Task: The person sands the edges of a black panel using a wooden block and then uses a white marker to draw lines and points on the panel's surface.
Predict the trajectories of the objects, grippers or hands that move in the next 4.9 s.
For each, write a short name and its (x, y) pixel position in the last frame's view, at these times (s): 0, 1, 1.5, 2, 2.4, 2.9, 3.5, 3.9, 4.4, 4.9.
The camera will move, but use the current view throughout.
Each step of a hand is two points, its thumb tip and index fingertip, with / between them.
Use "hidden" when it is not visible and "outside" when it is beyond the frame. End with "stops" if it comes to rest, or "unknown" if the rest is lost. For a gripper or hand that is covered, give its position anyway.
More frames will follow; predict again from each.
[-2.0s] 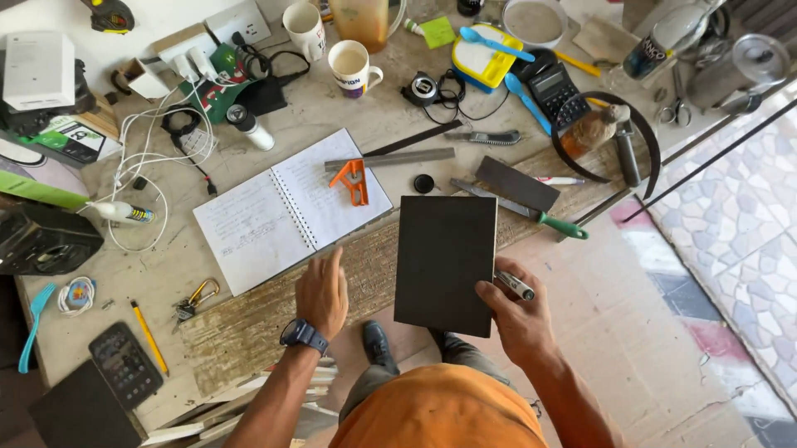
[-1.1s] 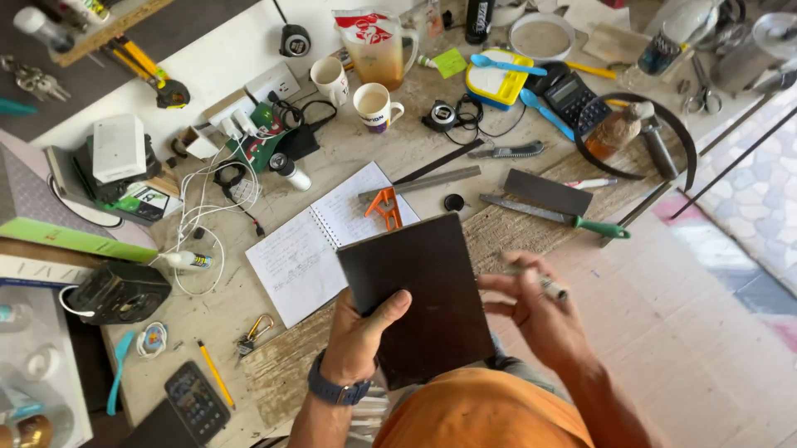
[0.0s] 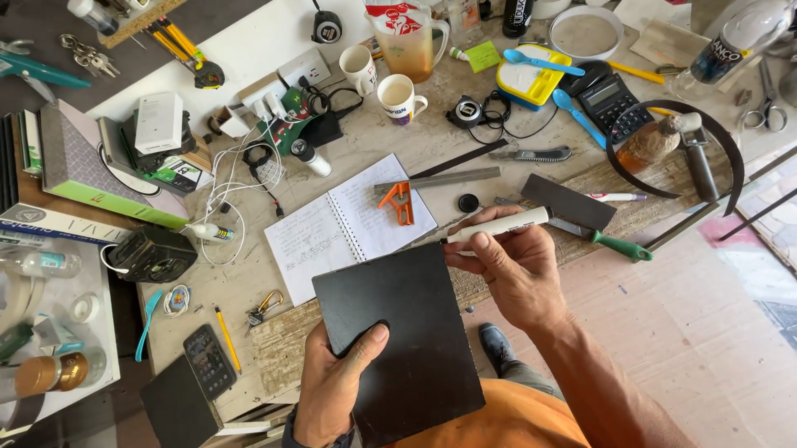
black rectangular panel: (398, 342) (397, 336) (395, 335) (383, 332) (376, 328) (377, 329) (386, 330) (392, 335) (397, 342) (385, 327)
white marker: (498, 225) (510, 247) (512, 262) (506, 283) (503, 292) (506, 281) (518, 273) (522, 263) (523, 246) (519, 288)
left hand: (383, 327)/(380, 324) (378, 318)/(378, 302) (376, 317)/(378, 301) (363, 316)/(366, 296) (355, 314)/(357, 295) (357, 314)/(358, 295) (367, 317)/(365, 302) (374, 320)/(375, 304) (375, 326)/(373, 306) (363, 309)/(362, 277)
right hand: (478, 239)/(475, 219) (484, 262)/(483, 245) (485, 278)/(485, 259) (479, 301)/(483, 282) (475, 311)/(478, 290) (478, 301)/(483, 280) (488, 292)/(491, 269) (493, 278)/(495, 259) (495, 260)/(495, 239) (488, 304)/(491, 286)

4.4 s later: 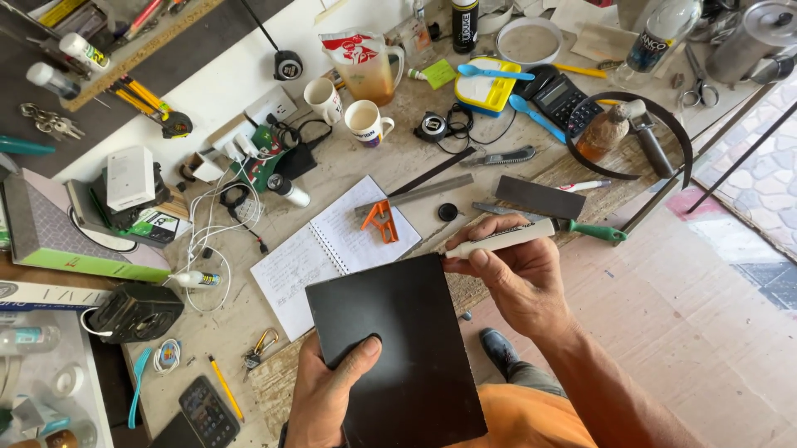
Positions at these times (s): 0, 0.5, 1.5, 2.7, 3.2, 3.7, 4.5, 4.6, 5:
black rectangular panel: (397, 355) (383, 340) (386, 333) (295, 404) outside outside outside stops
white marker: (501, 240) (504, 281) (511, 288) (389, 294) (343, 329) (319, 353) (301, 365) (305, 376) (316, 385)
left hand: (373, 342)/(368, 323) (359, 326)/(354, 296) (361, 317)/(358, 289) (262, 403)/(263, 381) outside outside outside outside outside
right hand: (477, 257)/(474, 238) (478, 300)/(477, 283) (487, 308)/(486, 291) (378, 321)/(370, 306) (336, 359)/(323, 342) (313, 386)/(299, 371) (291, 400)/(282, 380) (295, 409)/(282, 390) (307, 418)/(294, 403)

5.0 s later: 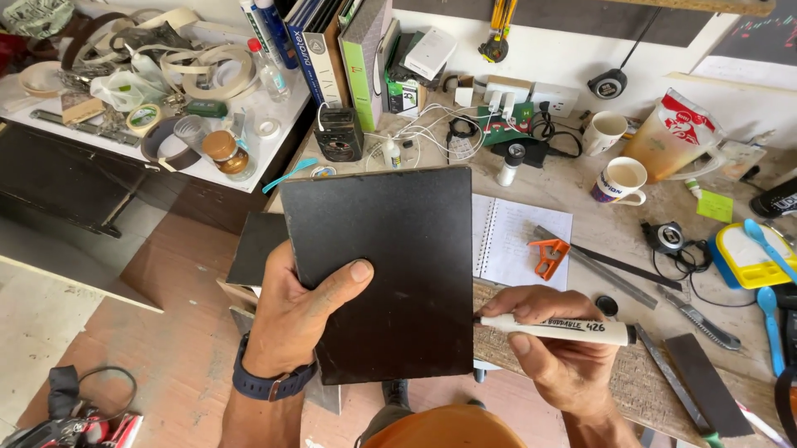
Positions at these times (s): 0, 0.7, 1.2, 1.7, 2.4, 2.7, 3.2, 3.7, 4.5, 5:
black rectangular panel: (386, 275) (384, 278) (384, 272) (381, 269) (379, 263) (376, 263) (376, 258) (381, 252) (368, 268) (366, 266)
white marker: (557, 329) (554, 364) (554, 364) (549, 374) (549, 365) (545, 366) (542, 361) (552, 364) (559, 380) (538, 389)
left hand: (367, 264)/(363, 261) (366, 265)/(339, 287) (365, 258)/(347, 275) (362, 255)/(350, 266) (359, 250)/(352, 254) (357, 250)/(348, 253) (358, 244)/(346, 254) (361, 239)/(360, 226) (347, 254)/(346, 227) (343, 252)/(344, 228)
right hand: (516, 338)/(526, 320) (512, 368)/(525, 356) (511, 370)/(527, 356) (509, 379)/(521, 363) (505, 371)/(517, 356) (503, 371)/(516, 356) (500, 365)/(513, 350) (512, 366)/(524, 354) (517, 379)/(530, 369) (493, 386)/(505, 373)

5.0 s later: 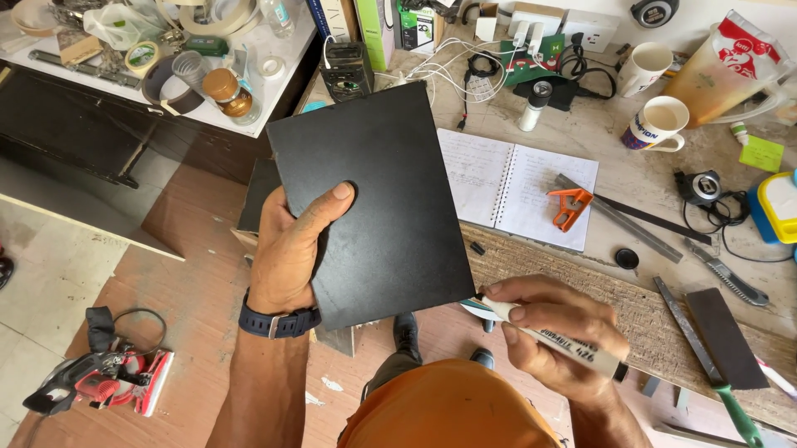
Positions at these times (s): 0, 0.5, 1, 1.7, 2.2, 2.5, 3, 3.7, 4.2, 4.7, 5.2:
black rectangular panel: (372, 205) (372, 204) (374, 206) (371, 201) (373, 203) (372, 201) (373, 199) (383, 186) (381, 189) (396, 187) (434, 225)
white marker: (553, 335) (532, 338) (553, 323) (564, 297) (574, 294) (561, 293) (557, 293) (587, 275) (584, 272) (587, 266) (609, 274)
left hand: (346, 188)/(349, 164) (342, 183)/(345, 164) (347, 185)/(345, 166) (345, 189)/(342, 175) (346, 186)/(345, 174) (346, 185)/(346, 171) (346, 181)/(346, 168) (366, 173)/(363, 151) (359, 176)/(360, 147) (389, 215)/(376, 217) (442, 276)/(472, 268)
right hand: (505, 331)/(518, 318) (487, 319)/(502, 313) (507, 315)/(522, 299) (518, 304)/(533, 285) (531, 298)/(545, 280) (518, 299)/(532, 278) (516, 295)/(532, 276) (552, 263)/(559, 263) (553, 264)/(561, 261) (565, 257)/(556, 247) (591, 264)/(580, 256)

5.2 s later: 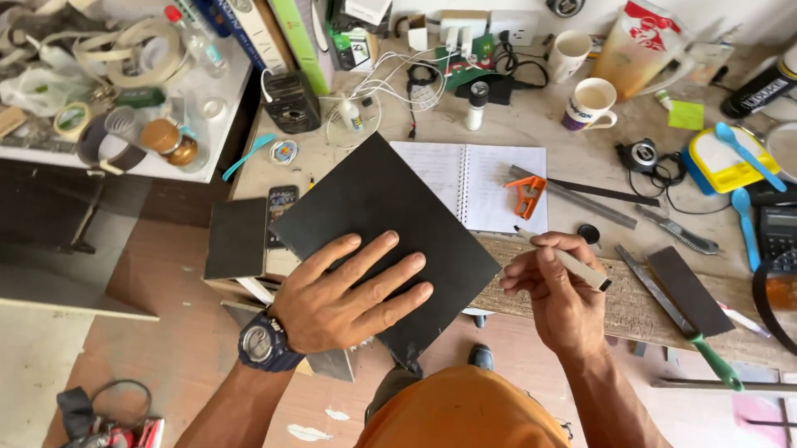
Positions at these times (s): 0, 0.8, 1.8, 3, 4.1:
white marker: (564, 259) (573, 281) (572, 306) (581, 315) (570, 325)
right hand: (546, 252)/(535, 247) (562, 286)/(547, 256) (546, 297)/(543, 286) (554, 307)/(551, 294) (535, 310)/(543, 294)

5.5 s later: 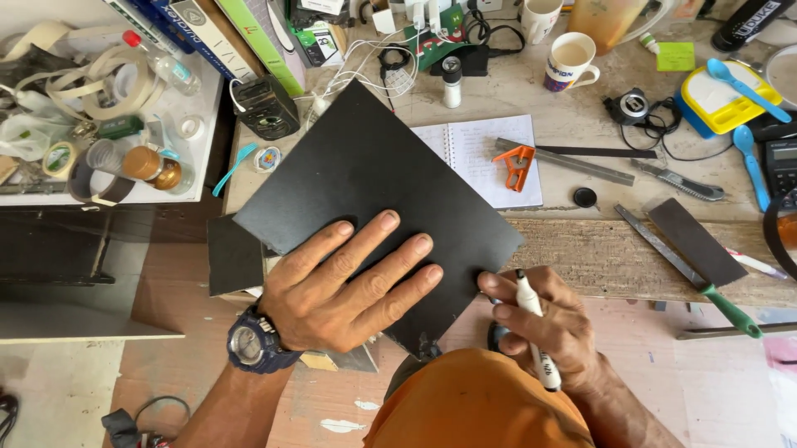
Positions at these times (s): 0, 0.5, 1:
black rectangular panel: (380, 221) (408, 235) (446, 217)
white marker: (537, 330) (541, 297) (544, 277)
left hand: (410, 286)/(440, 262) (415, 314)/(445, 284) (420, 296)/(456, 266)

